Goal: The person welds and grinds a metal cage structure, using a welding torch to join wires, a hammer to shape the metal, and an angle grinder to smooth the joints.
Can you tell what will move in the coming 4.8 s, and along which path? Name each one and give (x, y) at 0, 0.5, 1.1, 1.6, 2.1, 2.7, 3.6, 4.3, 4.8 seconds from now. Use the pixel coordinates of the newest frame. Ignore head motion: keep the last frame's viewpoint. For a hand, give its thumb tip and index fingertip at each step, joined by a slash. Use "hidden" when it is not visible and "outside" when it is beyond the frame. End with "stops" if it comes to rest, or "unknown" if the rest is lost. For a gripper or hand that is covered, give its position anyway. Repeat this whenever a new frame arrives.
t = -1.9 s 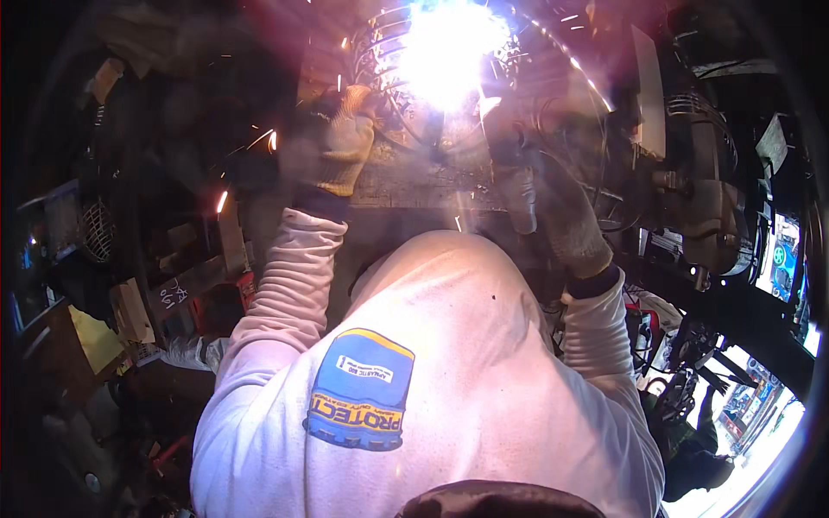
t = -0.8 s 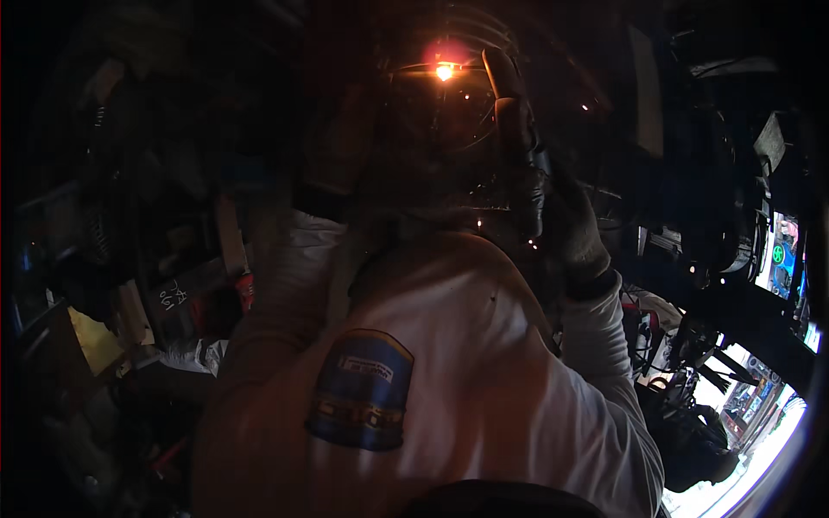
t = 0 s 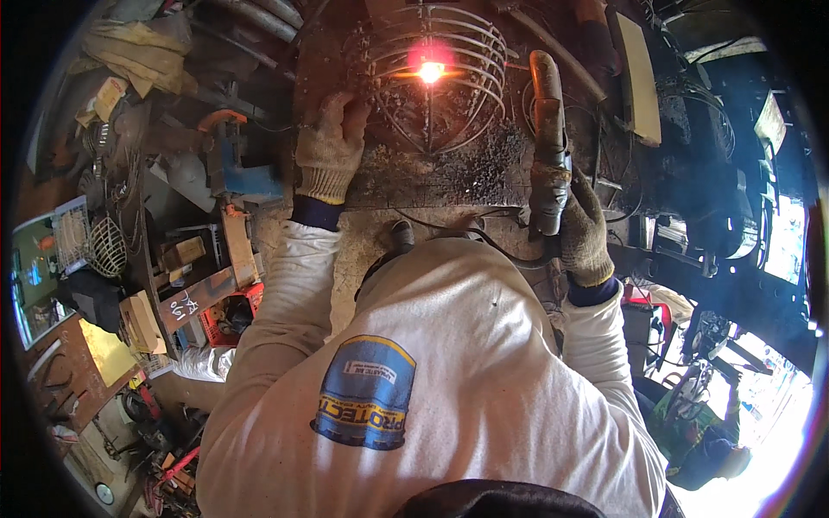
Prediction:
welding torch: (549, 140) (570, 152) (572, 181) (585, 183) (596, 175) (568, 129) (746, 316) (722, 264) hidden
brown hand-held welding shield: (408, 8) (408, 8) outside outside outside (229, 182) (363, 31) outside outside
left hand: (360, 111)/(349, 95) (339, 103)/(329, 90) (390, 4)/(377, 9) outside (182, 12)/outside (190, 262)/(189, 230) (227, 73)/(228, 59) outside outside
right hand: (557, 184)/(545, 160) (571, 195)/(558, 178) (574, 222)/(562, 200) (565, 228)/(567, 201) (577, 226)/(578, 198) (570, 181)/(559, 157) (728, 304)/(740, 309) (728, 256)/(726, 271) (692, 253)/(705, 262)

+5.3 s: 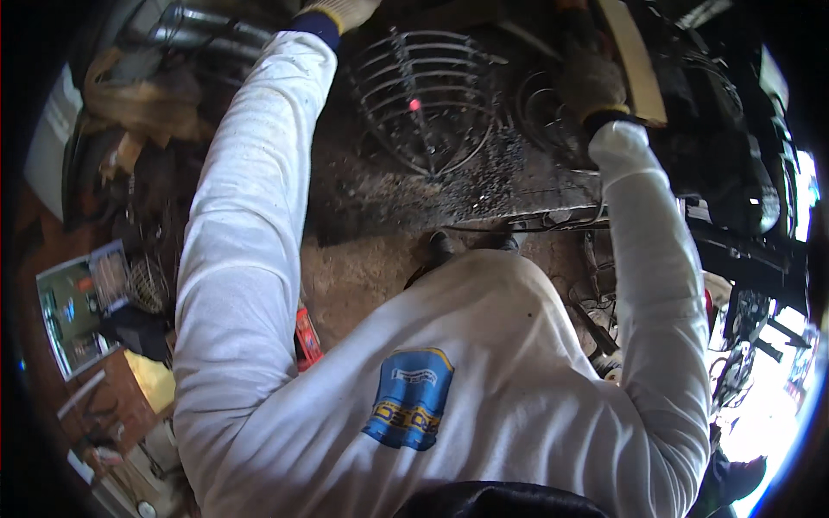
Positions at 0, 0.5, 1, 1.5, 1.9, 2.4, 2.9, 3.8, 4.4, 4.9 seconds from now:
metal hammer: (531, 38) (559, 50) (593, 68) (522, 142) (464, 127) (472, 126) (539, 153) (481, 170) (458, 148) (497, 139)
curved metal wire: (417, 104) (417, 104) (419, 90) (421, 76) (422, 65) (423, 65) (397, 80) (411, 165) (408, 174) (412, 177)
left hand: (347, 1)/outside (358, 139)/(345, 128) (360, 147)/(352, 137) (349, 138)/(340, 131) (351, 139)/(345, 128) (359, 140)/(350, 128) (344, 148)/(334, 137) (342, 195)/(336, 180) stops
right hand: (550, 48)/(552, 20) (545, 42)/(546, 40) (628, 115)/(620, 112) (531, 179)/(535, 139) (481, 158)/(473, 103) (498, 164)/(491, 110) (541, 202)/(555, 152) (511, 182)/(499, 147) (500, 149)/(477, 115) (518, 155)/(505, 116)

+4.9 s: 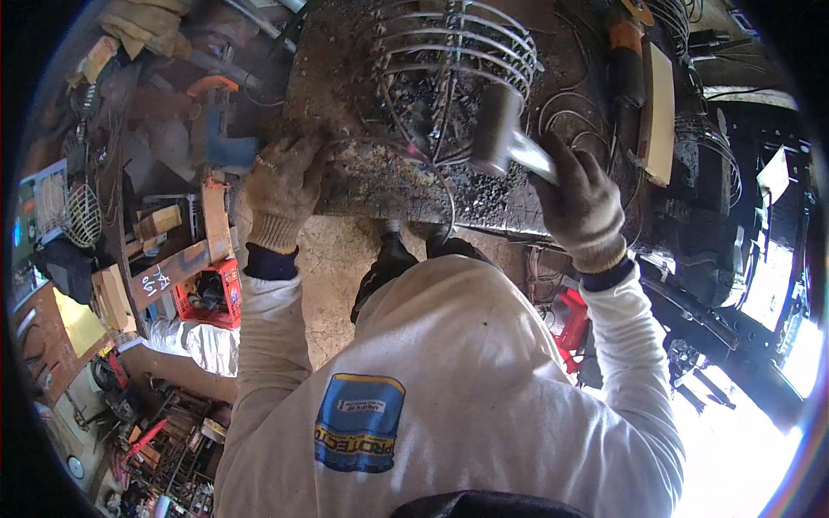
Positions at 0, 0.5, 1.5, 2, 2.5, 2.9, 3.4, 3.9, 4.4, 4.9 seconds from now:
metal hammer: (526, 150) (577, 204) (525, 246) (531, 258) (569, 257) (572, 262) (558, 239) (586, 159) (591, 184) (591, 184)
curved metal wire: (407, 152) (433, 154) (462, 194) (467, 191) (467, 199) (457, 205) (453, 187) (464, 141) (457, 97) (452, 73)
left hand: (317, 153)/(316, 133) (332, 150)/(325, 136) (405, 186)/(398, 152) (421, 184)/(398, 156) (432, 205)/(407, 169) (423, 208)/(406, 172) (391, 188)/(380, 162) (357, 160)/(355, 162) (343, 98)/(374, 141) (344, 100)/(362, 95)
right hand: (538, 173)/(546, 132) (558, 236)/(564, 201) (511, 282)/(525, 242) (528, 294)/(546, 252) (543, 296)/(573, 253) (546, 292)/(574, 256) (540, 268)/(561, 241) (583, 175)/(596, 152) (526, 175)/(529, 161) (511, 147)/(510, 139)

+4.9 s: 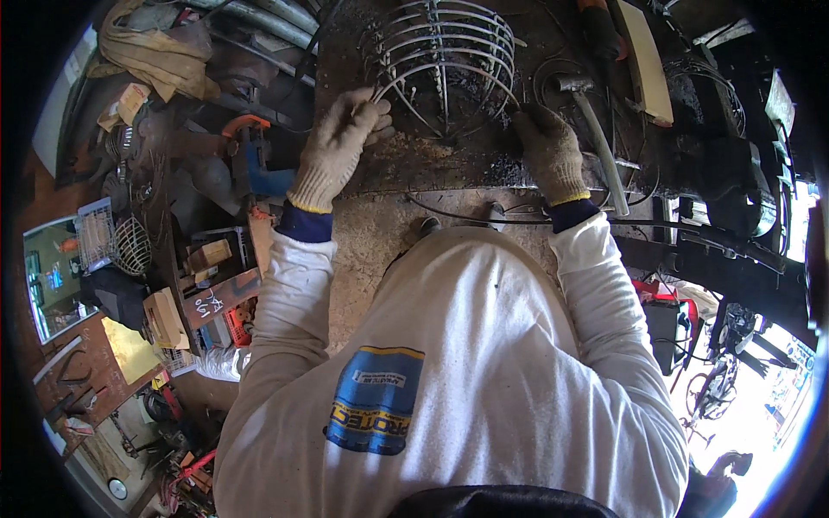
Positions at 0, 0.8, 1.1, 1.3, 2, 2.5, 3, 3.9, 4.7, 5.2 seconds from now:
curved metal wire: (446, 63) (445, 63) (444, 66) (446, 67) (446, 76) (445, 76) (446, 73) (443, 76) (474, 149) (491, 158)
left hand: (361, 98)/(377, 95) (379, 116)/(379, 102) (382, 118)/(380, 107) (382, 116)/(381, 106) (375, 124)/(374, 112) (372, 132)/(379, 114) (379, 120)/(372, 109) (378, 107)/(369, 103) (376, 131)/(386, 101) (377, 166)/(398, 143)
right hand: (515, 117)/(516, 114) (518, 111)/(519, 107) (518, 114)/(520, 110) (518, 116)/(520, 110) (515, 117)/(518, 115) (517, 118)/(520, 112) (516, 110)/(520, 105) (511, 109)/(517, 105) (551, 113)/(545, 91) (606, 31)/(621, 26)

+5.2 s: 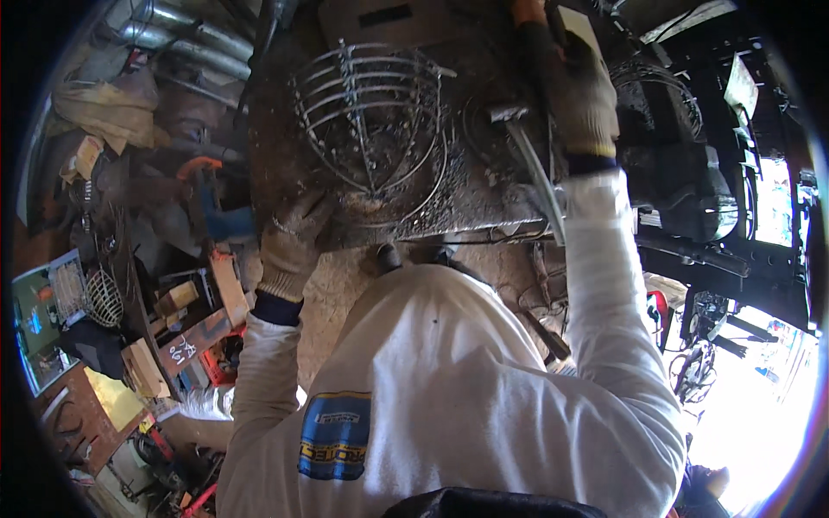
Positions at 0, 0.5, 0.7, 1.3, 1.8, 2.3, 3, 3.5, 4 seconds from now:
curved metal wire: (421, 205) (407, 217) (407, 217) (407, 217) (407, 217) (407, 217) (407, 217) (407, 217) (409, 203)
orange angle grinder: (531, 18) (528, 6) outside (609, 237) (639, 289) (627, 284) (605, 274) (579, 284) (537, 286)
left hand: (314, 220)/(331, 196) (289, 238)/(290, 216) (293, 245)/(293, 226) (522, 334)/(559, 240) (572, 348)/(604, 289) (559, 333)/(571, 273) (551, 359)/(579, 291) (366, 217)/(344, 210) (332, 207)/(342, 185)
right hand: (543, 50)/(561, 40) (513, 25)/(527, 18) (537, 14)/(551, 11) (543, 247)/(640, 229) (615, 304)/(629, 264) (620, 304)/(620, 268) (634, 289)/(603, 246) (570, 304)/(570, 254) (513, 314)/(528, 274)

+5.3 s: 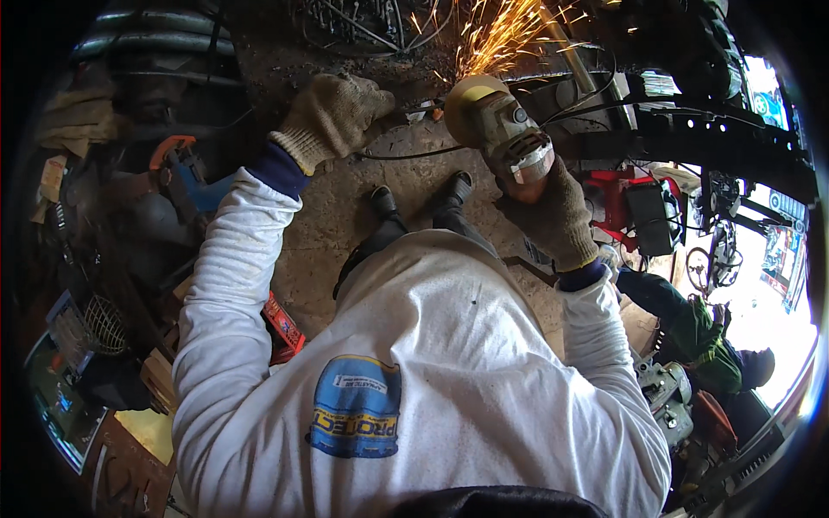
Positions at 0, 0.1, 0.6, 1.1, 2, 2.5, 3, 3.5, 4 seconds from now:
curved metal wire: (414, 110) (416, 109) (419, 105) (421, 103) (422, 98) (422, 97) (430, 101) stops
orange angle grinder: (516, 153) (521, 148) (527, 142) (531, 139) (540, 131) (541, 130) (546, 127) (543, 125) (526, 126)
left hand: (390, 120)/(380, 105) (392, 121)/(382, 106) (385, 121)/(387, 105) (383, 118)/(383, 104) (387, 109)/(379, 102) (391, 113)/(381, 101) (396, 117)/(399, 100) (395, 116)/(402, 103) (396, 115)/(409, 102)
right hand: (501, 198)/(528, 151) (504, 194)/(532, 148) (509, 191)/(536, 146) (513, 183)/(542, 141) (517, 178)/(543, 135) (513, 177)/(544, 131) (521, 176)/(553, 130) stops

